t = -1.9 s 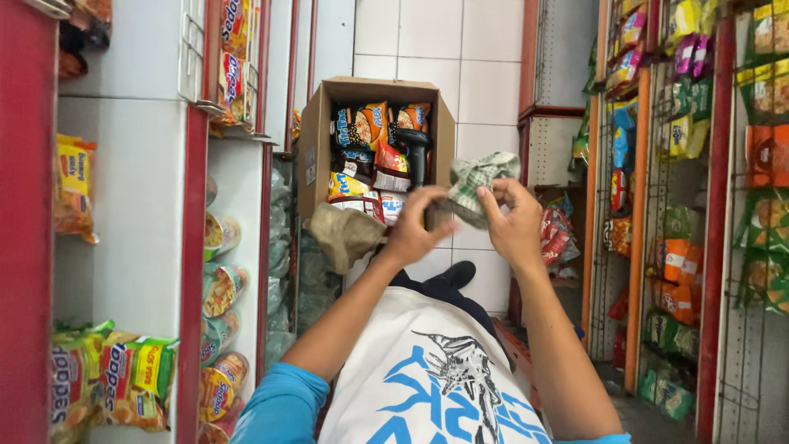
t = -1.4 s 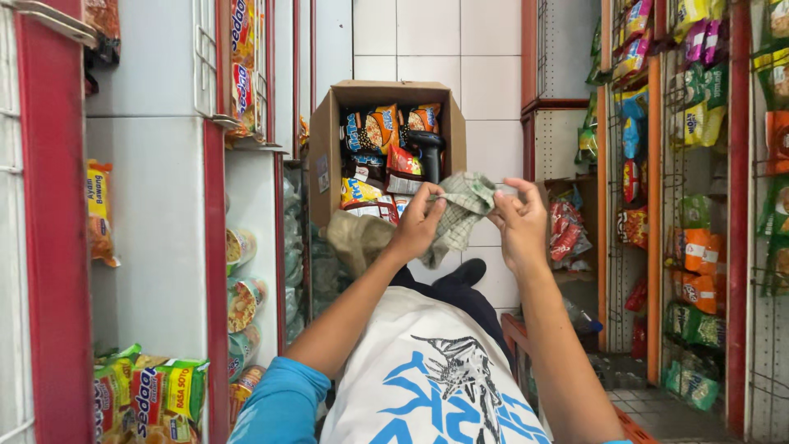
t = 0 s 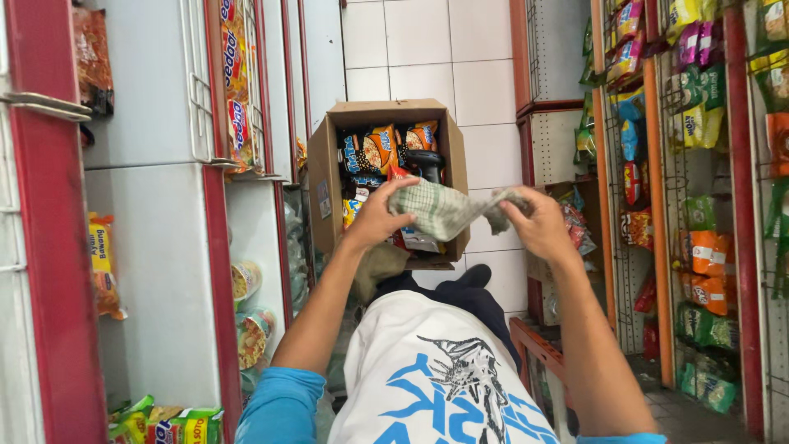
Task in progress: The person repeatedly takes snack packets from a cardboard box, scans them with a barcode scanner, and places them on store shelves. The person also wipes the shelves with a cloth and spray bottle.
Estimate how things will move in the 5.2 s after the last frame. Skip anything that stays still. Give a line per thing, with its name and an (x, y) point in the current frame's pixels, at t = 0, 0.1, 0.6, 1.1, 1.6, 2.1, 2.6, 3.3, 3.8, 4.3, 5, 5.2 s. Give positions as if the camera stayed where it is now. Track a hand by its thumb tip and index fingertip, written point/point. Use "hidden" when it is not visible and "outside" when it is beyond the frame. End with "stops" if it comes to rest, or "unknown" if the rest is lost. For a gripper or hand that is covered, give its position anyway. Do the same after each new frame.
green checked cloth: (446, 208) (443, 206) (446, 176) (435, 201) (442, 189) (443, 194) (433, 219) (464, 191) (447, 178) (470, 184) (433, 227) (483, 195)
red Qtela snack packet: (399, 174) (399, 174) (399, 174) (399, 174) (399, 174) (399, 174) (403, 181) (392, 188) (423, 192) (441, 174) (385, 159) (359, 163)
left hand: (418, 219)/(421, 179) (402, 206)/(405, 183) (393, 190)/(393, 176) (397, 242)/(402, 230) (418, 177)/(416, 160) (453, 233)/(453, 219) (400, 194)/(377, 176) (387, 197)/(374, 184) (435, 216)/(435, 204) (447, 196)/(450, 179) (365, 173)/(377, 168) (345, 183)/(351, 177)
right hand: (506, 202)/(499, 191) (518, 194)/(510, 185) (510, 220)/(507, 210) (479, 244)/(478, 237) (488, 211)/(496, 191) (458, 233)/(465, 197) (449, 217)/(450, 205) (467, 205)/(474, 203) (446, 203)/(444, 171) (461, 224)/(458, 193) (453, 237)/(445, 222) (485, 225)/(483, 203)

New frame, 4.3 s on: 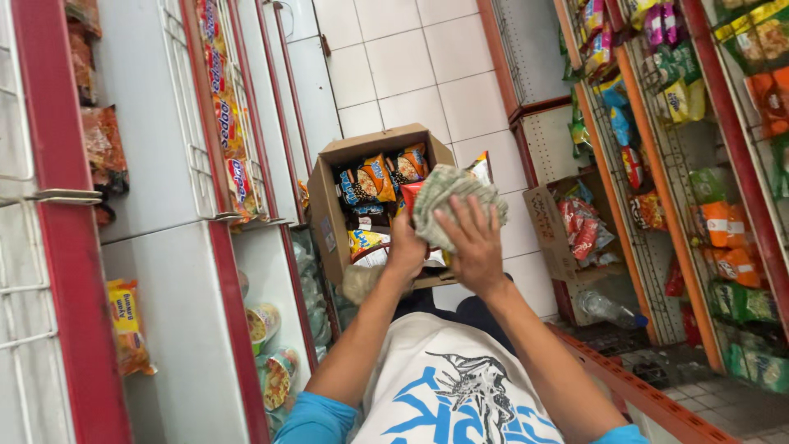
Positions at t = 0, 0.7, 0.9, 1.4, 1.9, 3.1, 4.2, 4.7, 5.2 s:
green checked cloth: (454, 200) (431, 246) (474, 207) (449, 221) (460, 213) stops
red Qtela snack packet: (425, 195) (374, 189) (351, 197) (390, 209) (398, 238) (360, 231) (385, 205) (359, 213) (392, 217)
black barcode scanner: (410, 189) (410, 189) (410, 189) (410, 189) (410, 189) (397, 192) (403, 247) (422, 237) (460, 237)
left hand: (434, 214)/(435, 198) (357, 205)/(369, 199) (340, 218)/(347, 211) (383, 235)/(386, 228) (390, 237)/(369, 203) (364, 234)/(347, 215) (394, 217)/(374, 203) (367, 224)/(345, 213) (393, 244)/(398, 241)
right hand: (451, 239)/(440, 211) (448, 252)/(440, 239) (479, 235)/(473, 215) (437, 243)/(441, 226) (412, 227)/(414, 221) (405, 234)/(401, 223) (412, 265)/(419, 259) (424, 242)/(429, 243) (446, 226)/(433, 235)

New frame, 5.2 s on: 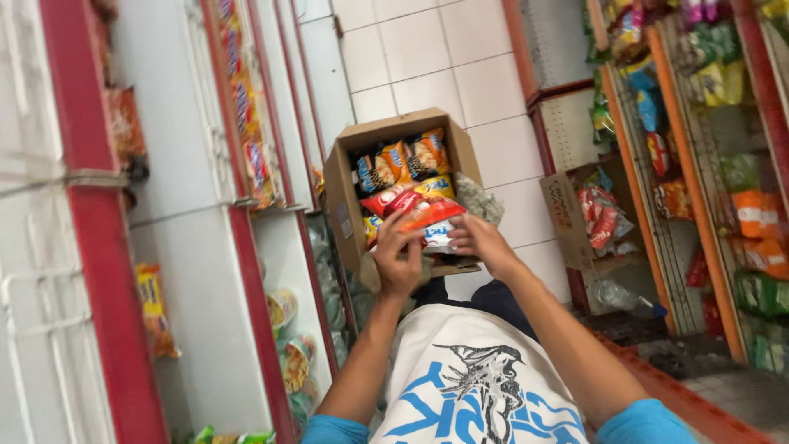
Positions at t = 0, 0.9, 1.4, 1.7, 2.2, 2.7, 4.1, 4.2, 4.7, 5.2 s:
red Qtela snack packet: (413, 207) outside outside hidden hidden hidden hidden hidden hidden hidden
black barcode scanner: (433, 211) (390, 196) stops
tan rag: (371, 273) (371, 273) (371, 273) (371, 273) (371, 273) (371, 273) (371, 273) (371, 273) (387, 279) (368, 290)
left hand: (415, 235)/(419, 232) outside outside outside unknown
right hand: (467, 217)/(452, 226) outside outside outside unknown

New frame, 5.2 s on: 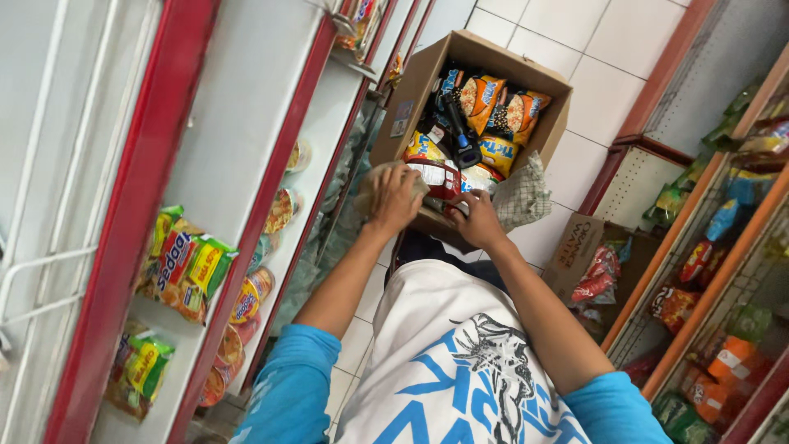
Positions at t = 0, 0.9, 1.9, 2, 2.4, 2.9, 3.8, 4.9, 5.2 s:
green checked cloth: (524, 195) (524, 195) (524, 195) (524, 195) (527, 192) (532, 180) (558, 205) (573, 161) (539, 168)
red Qtela snack packet: (439, 180) (475, 169) (501, 186) (492, 178) (463, 168) (471, 165) (507, 151) (446, 136) (429, 135)
tan rag: (382, 189) (422, 177) stops
left hand: (421, 197)/(418, 175) (461, 159)/(456, 134) (463, 154)/(475, 149) (445, 145)/(469, 150) (459, 161)/(462, 150) (467, 156)/(474, 152) (497, 137)/(503, 133) (440, 128)/(446, 128) (423, 125)/(428, 129)
right hand: (450, 211)/(453, 200) (505, 200)/(501, 190) (530, 203)/(527, 195) (522, 200)/(519, 193) (519, 201)/(554, 203) (509, 211)/(531, 193) (543, 239)/(565, 208) (537, 203)/(560, 172) (487, 203)/(504, 191)

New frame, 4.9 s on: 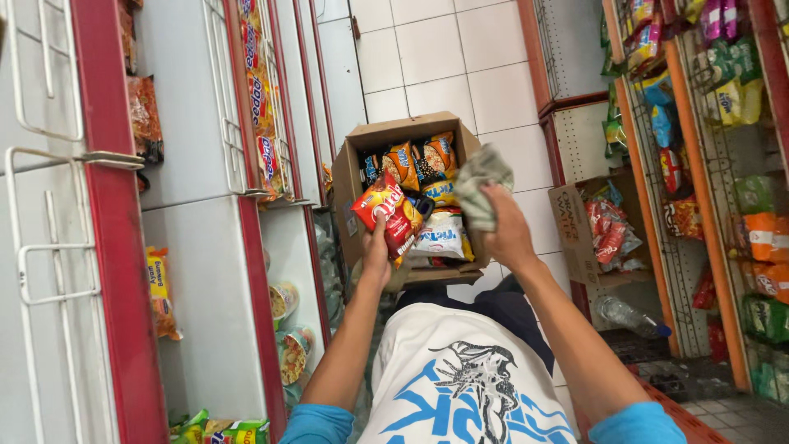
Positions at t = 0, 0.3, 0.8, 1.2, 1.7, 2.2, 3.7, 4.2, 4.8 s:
green checked cloth: (481, 183) (470, 199) (475, 192) stops
red Qtela snack packet: (388, 215) (374, 221) (372, 225) (368, 215) (433, 210) (427, 199) (387, 189) (357, 201) (451, 186)
black barcode scanner: (420, 203) (420, 203) (404, 202) (424, 205) (464, 231) (457, 238) (464, 238) (449, 227) (477, 217)
left hand: (377, 214)/(385, 208) (364, 219)/(372, 217) (367, 232)/(366, 229) (340, 225)/(351, 209) (418, 193)/(419, 193) (432, 222)/(415, 193) (403, 219)/(373, 187) (380, 229)/(349, 203) (453, 215)/(449, 183)
right hand: (486, 223)/(485, 191) (454, 244)/(461, 226) (408, 221)/(417, 195) (418, 219)/(434, 187) (474, 229)/(459, 208) (474, 200)/(465, 197) (455, 253)/(461, 252) (445, 239)/(453, 243) (484, 220)/(495, 196)

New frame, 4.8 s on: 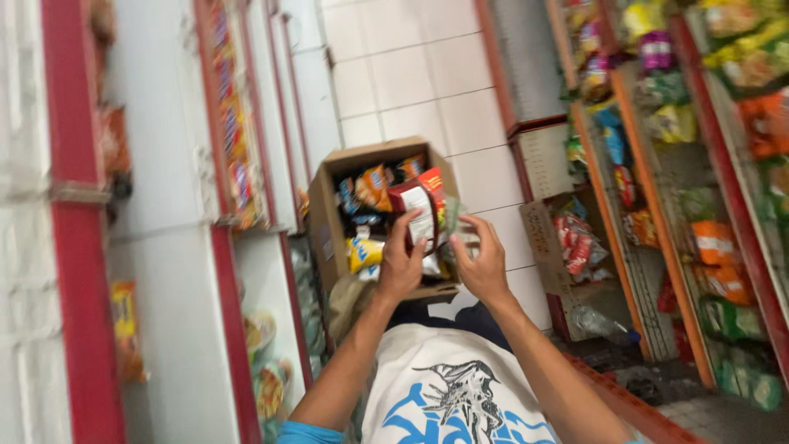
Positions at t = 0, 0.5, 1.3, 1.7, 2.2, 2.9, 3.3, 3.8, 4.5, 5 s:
green checked cloth: (452, 218) (452, 218) (452, 218) (452, 218) (452, 218) (452, 218) (452, 218) (452, 218) (452, 218) (435, 228)
red Qtela snack packet: (419, 210) (755, 224) outside hidden hidden hidden hidden hidden hidden hidden
black barcode scanner: (412, 219) (399, 201) stops
left hand: (424, 238)/(418, 207) (680, 243)/(694, 171) outside outside unknown
right hand: (453, 240)/(463, 218) (710, 264)/(732, 236) outside outside outside unknown

